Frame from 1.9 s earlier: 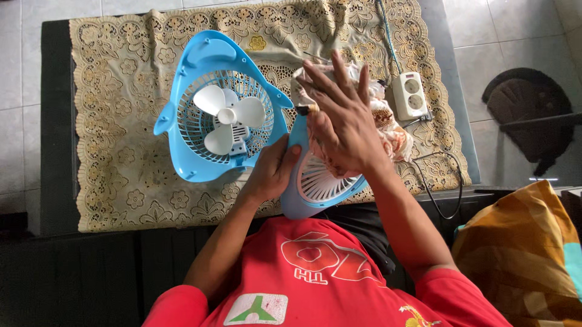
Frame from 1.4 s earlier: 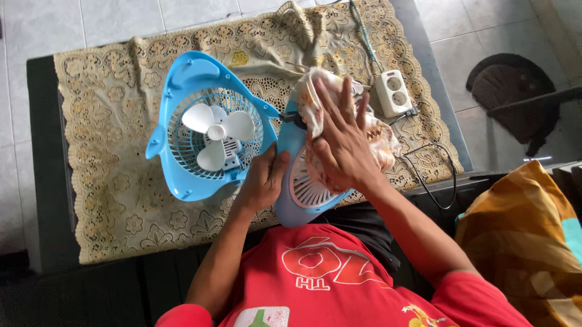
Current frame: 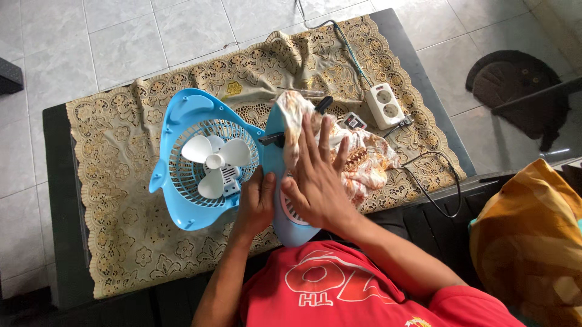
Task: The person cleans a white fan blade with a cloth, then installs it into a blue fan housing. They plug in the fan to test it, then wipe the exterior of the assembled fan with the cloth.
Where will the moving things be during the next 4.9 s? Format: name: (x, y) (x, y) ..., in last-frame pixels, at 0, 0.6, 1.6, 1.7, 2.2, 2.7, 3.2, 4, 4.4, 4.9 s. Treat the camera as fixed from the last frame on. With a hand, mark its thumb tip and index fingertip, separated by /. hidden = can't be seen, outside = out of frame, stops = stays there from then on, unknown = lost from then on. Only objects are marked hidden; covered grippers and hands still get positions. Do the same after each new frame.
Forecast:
white and orange patterned cloth: (341, 153) (348, 162) (343, 164) (341, 164) (342, 167) (332, 174) (342, 180) (348, 180) (349, 173) (343, 176)
right hand: (283, 176)/(297, 125) (283, 124)/(310, 78) (277, 162)/(277, 104) (284, 176)/(284, 118) (262, 147)/(260, 96) (314, 167)/(285, 131) (287, 160)/(261, 116) (290, 119)/(290, 71) (292, 167)/(291, 117) (273, 107)/(295, 68)

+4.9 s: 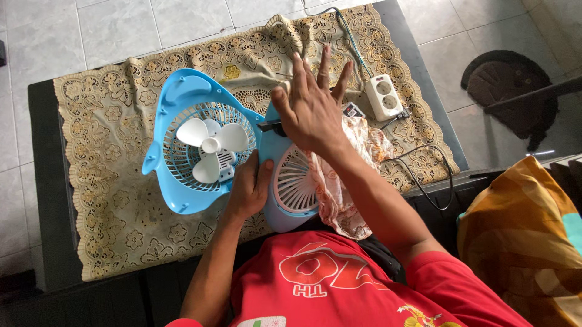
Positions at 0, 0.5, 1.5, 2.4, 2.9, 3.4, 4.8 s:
right hand: (278, 92)/(301, 54) (279, 156)/(302, 102) (270, 150)/(305, 94) (286, 145)/(287, 85) (291, 156)/(285, 89) (305, 146)/(269, 100) (296, 167)/(298, 100)

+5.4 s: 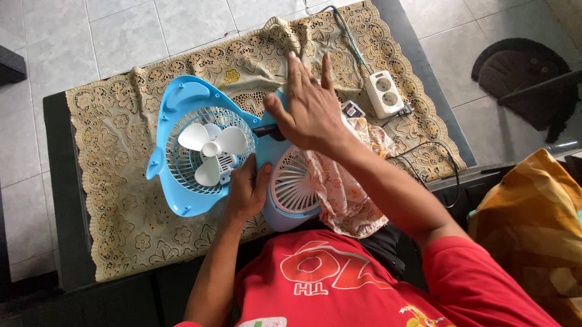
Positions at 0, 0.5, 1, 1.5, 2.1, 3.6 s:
right hand: (270, 99)/(298, 52) (272, 162)/(293, 99) (269, 112)/(301, 64) (268, 140)/(299, 84) (271, 161)/(292, 98) (290, 172)/(282, 113)

